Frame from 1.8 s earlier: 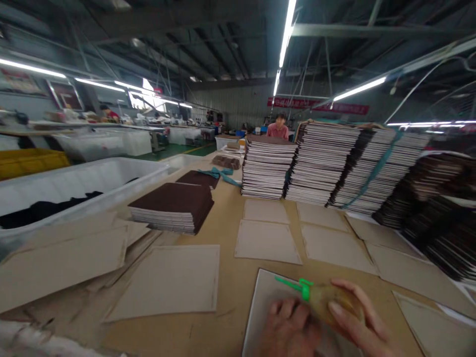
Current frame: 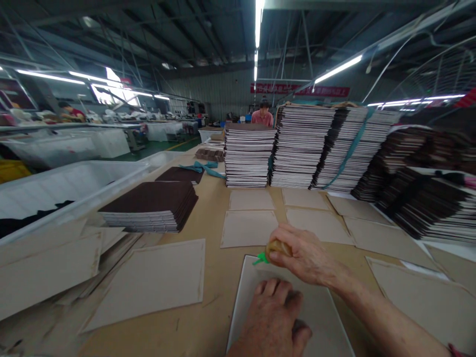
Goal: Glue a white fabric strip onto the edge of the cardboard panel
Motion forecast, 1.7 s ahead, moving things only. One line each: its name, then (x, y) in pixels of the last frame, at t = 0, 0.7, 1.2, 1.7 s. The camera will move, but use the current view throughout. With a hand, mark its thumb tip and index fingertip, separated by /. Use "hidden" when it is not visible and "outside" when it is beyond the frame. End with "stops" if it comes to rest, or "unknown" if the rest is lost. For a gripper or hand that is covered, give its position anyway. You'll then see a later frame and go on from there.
glue bottle with green nozzle: (278, 250) (303, 252) (345, 260) (371, 270)
right hand: (272, 254)/(274, 250) (298, 256)/(300, 252) (339, 260)/(339, 258) (361, 267)/(363, 266)

